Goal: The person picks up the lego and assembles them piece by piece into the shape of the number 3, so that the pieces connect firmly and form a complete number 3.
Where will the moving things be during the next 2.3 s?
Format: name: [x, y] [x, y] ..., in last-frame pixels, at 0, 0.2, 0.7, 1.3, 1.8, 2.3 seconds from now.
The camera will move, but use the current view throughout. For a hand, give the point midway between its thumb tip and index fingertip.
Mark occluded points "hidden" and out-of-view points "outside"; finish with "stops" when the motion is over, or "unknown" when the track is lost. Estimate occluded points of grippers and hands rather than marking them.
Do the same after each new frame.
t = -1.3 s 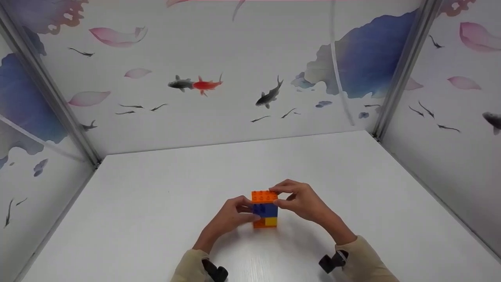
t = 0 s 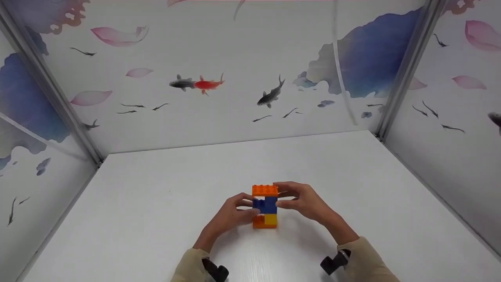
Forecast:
orange, blue and yellow lego assembly: [266, 207] [265, 203] [261, 186] [259, 185] [259, 188] [258, 190]
left hand: [263, 206] [260, 201] [255, 184] [251, 185] [250, 187] [250, 190]
right hand: [277, 194] [276, 195] [271, 182] [270, 181] [269, 185] [268, 187]

